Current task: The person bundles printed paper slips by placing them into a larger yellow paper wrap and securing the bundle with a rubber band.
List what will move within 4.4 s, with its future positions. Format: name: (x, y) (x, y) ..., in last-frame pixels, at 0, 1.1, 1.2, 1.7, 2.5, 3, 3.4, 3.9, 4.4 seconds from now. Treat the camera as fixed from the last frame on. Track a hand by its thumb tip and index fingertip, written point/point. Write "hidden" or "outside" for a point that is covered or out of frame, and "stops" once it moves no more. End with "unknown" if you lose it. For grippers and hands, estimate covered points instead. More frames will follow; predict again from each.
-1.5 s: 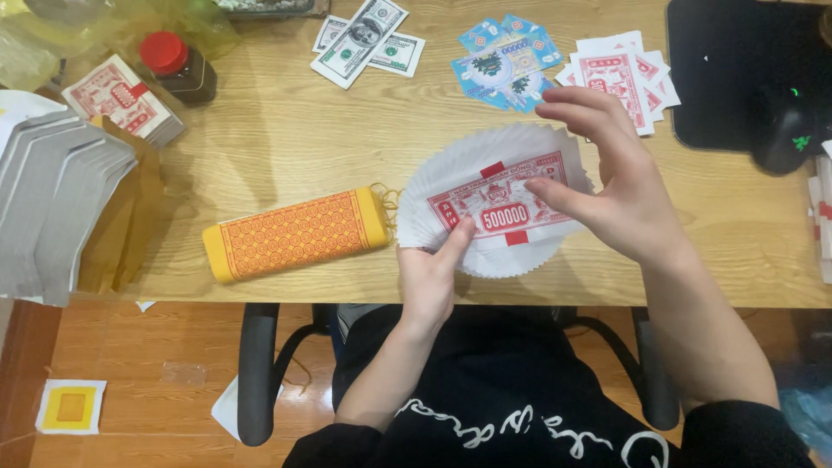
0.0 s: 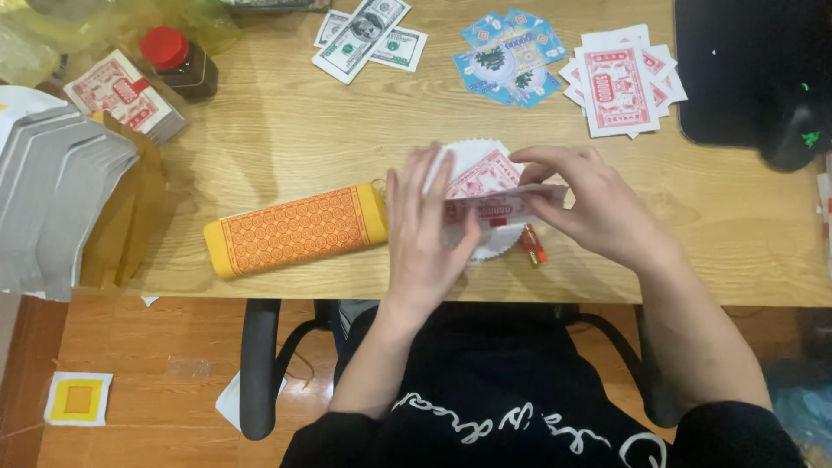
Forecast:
red-printed slips with red band: (501, 205) (482, 168) (478, 172) (587, 85) (612, 101) stops
small batch of red-printed slips: hidden hidden hidden (486, 197) (486, 197) (480, 195) (481, 192) (484, 191) (486, 172)
left hand: (465, 208)/(438, 151) (455, 194)/(457, 165) (453, 192)/(454, 167) (453, 190)/(450, 171) (494, 235)/(493, 224) (493, 235)/(493, 226) (494, 235)/(494, 225) (475, 202)/(461, 185) (449, 161)/(447, 154)
right hand: (532, 202)/(515, 156) (499, 185)/(496, 160) (494, 187)/(492, 163) (612, 93)/(618, 85) (493, 163)/(483, 137) (477, 171)/(466, 145) (478, 150)/(477, 149) (504, 178)/(482, 108) (507, 177)/(506, 106)

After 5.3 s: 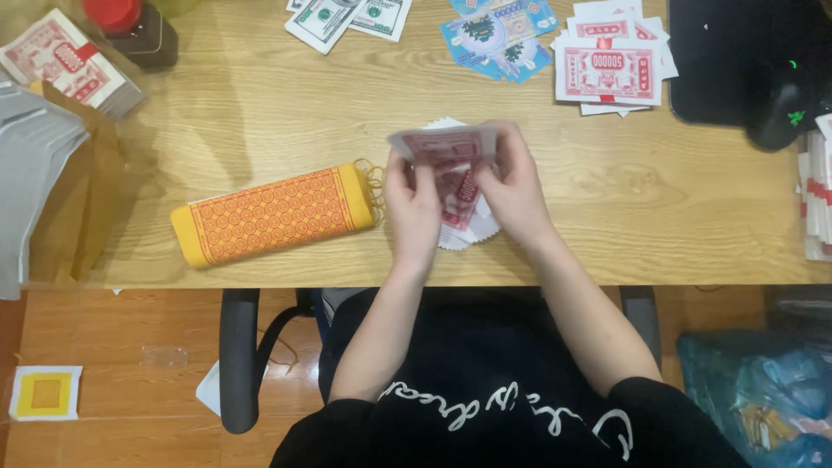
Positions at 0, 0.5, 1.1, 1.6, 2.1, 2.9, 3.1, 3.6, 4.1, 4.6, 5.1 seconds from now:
small batch of red-printed slips: (445, 143) (496, 106) (615, 68) (615, 60) (613, 45) (610, 66) stops
left hand: (426, 161)/(428, 138) (451, 152)/(443, 123) (446, 155)/(447, 131) (450, 157)/(463, 147) (451, 165)/(465, 151) (467, 208)/(475, 196) stops
right hand: (477, 163)/(476, 134) (537, 141)/(536, 139) (647, 90)/(639, 109) (561, 99)/(584, 48) (582, 38)/(599, 13) (482, 121)/(458, 100) (468, 122)/(433, 110) (469, 121)/(430, 119) (468, 118)/(429, 117) (458, 125)/(422, 122) (436, 138)/(435, 132)

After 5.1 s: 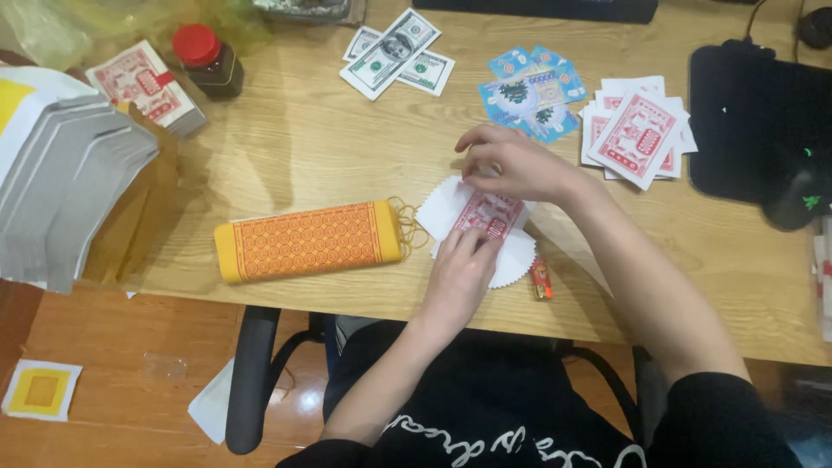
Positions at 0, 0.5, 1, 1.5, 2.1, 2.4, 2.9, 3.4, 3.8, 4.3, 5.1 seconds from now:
small batch of red-printed slips: (486, 217) (484, 217) (483, 208) (491, 174) (488, 188) (479, 179) (671, 125) (624, 136) stops
left hand: (490, 255)/(500, 244) (490, 254)/(499, 242) (473, 228)/(464, 189) (461, 191)/(464, 172) (447, 193)/(462, 177) (454, 188)/(455, 175) (503, 244)/(506, 228) (505, 259)/(504, 247) (500, 256)/(500, 250) stops
right hand: (469, 185)/(468, 180) (484, 197)/(473, 179) (507, 188)/(480, 130) (505, 178)/(522, 122) (513, 187)/(504, 165) (494, 185)/(492, 155) (698, 136)/(693, 139) (546, 157)/(527, 156) (483, 172)/(445, 178) (481, 176)/(444, 188) (469, 188)/(449, 158)

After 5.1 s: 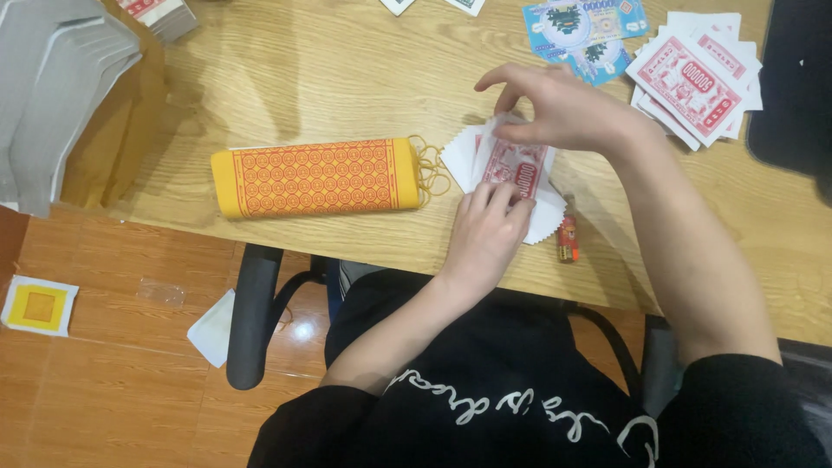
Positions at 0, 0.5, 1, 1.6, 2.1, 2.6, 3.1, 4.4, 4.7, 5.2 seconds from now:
small batch of red-printed slips: (515, 164) (516, 164) (517, 171) (514, 164) (515, 164) (514, 165) (531, 180) (739, 78) (698, 80) (698, 80)
left hand: (522, 214)/(527, 206) (524, 213)/(527, 207) (524, 213)/(526, 204) (520, 216)/(525, 206) (523, 213)/(526, 205) (523, 212)/(527, 206) (504, 179)/(510, 158) (503, 174)/(508, 158) (526, 217)/(525, 206) (522, 218)/(522, 206)
right hand: (501, 133)/(481, 95) (528, 107)/(482, 104) (505, 122)/(478, 130) (484, 115)/(493, 133) (495, 135)/(498, 129) (504, 140)/(503, 129) (545, 163)/(542, 143) (753, 109)/(748, 111) (765, 95)/(773, 97) (495, 154)/(499, 113)

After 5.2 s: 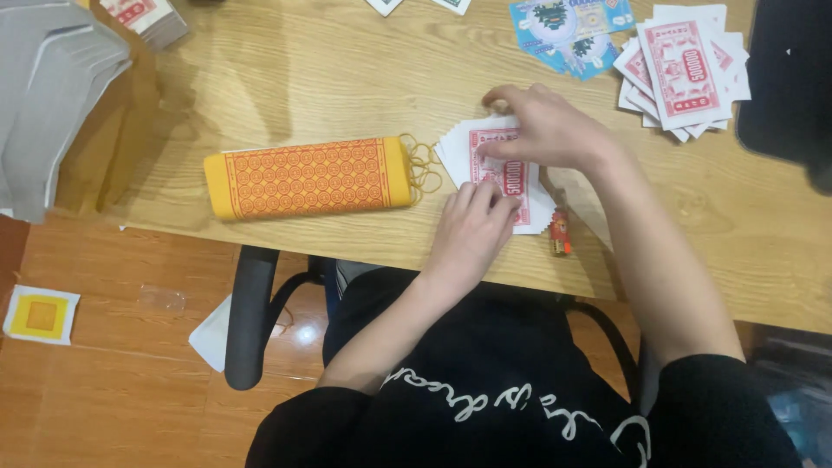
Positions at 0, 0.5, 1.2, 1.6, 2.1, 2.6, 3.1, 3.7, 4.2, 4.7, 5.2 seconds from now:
stack of red-printed paper slips: (498, 175) (484, 179) (499, 174) (522, 174) (546, 182) (559, 193) (559, 199) (541, 190) (576, 222) (549, 211) (532, 159)
small batch of red-printed slips: (499, 175) (499, 177) (513, 173) (524, 169) (540, 168) (548, 174) (548, 180) (560, 168) (541, 156) (516, 144) (641, 57)
left hand: (513, 214)/(512, 201) (509, 214)/(513, 205) (508, 202)/(494, 184) (496, 152)/(494, 153) (482, 129)/(482, 126) (490, 139)/(490, 129) (503, 150)/(503, 130) (512, 183)/(524, 156) (513, 197)/(521, 182) (500, 193)/(500, 179) (457, 162)/(454, 150)
right hand: (484, 151)/(487, 110) (502, 160)/(504, 126) (508, 147)/(520, 145) (539, 138)/(541, 123) (532, 158)/(537, 144) (537, 160)/(541, 139) (534, 168)/(539, 145) (540, 171)/(547, 150) (563, 154)/(543, 124) (535, 152)/(529, 129) (681, 55)/(703, 36)

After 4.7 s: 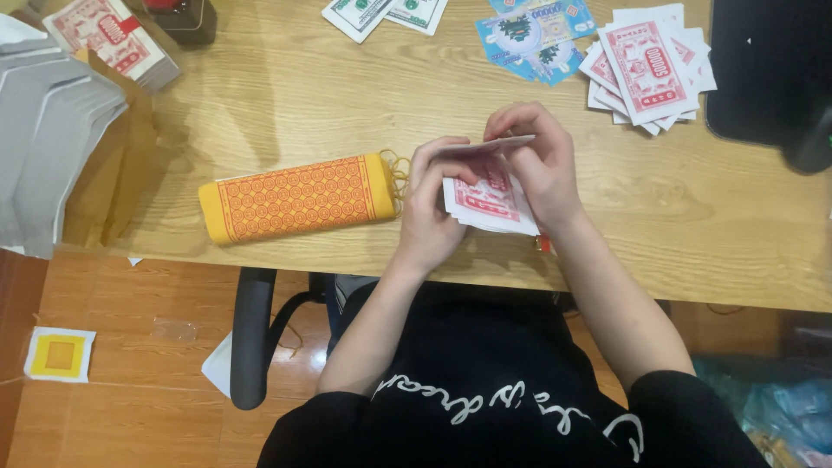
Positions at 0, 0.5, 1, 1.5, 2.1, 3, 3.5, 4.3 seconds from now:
stack of red-printed paper slips: (487, 198) (449, 162) (465, 162) (513, 149) (548, 178) (491, 161) (484, 182) (221, 104)
small batch of red-printed slips: (487, 147) (596, 56) (671, 74) (636, 72) stops
left hand: (475, 194)/(473, 181) (430, 168)/(426, 157) (437, 155)/(443, 150) (493, 138)/(494, 137) (488, 147)/(493, 138) (472, 179)/(456, 168) (463, 195)/(457, 192) (182, 101)/(173, 68)
right hand: (505, 153)/(496, 132) (631, 50)/(649, 31) (682, 41)/(674, 38) (540, 156)/(532, 133) (536, 195)/(539, 189) (506, 188)/(508, 170) (547, 214)/(540, 187) (574, 183)/(562, 176)

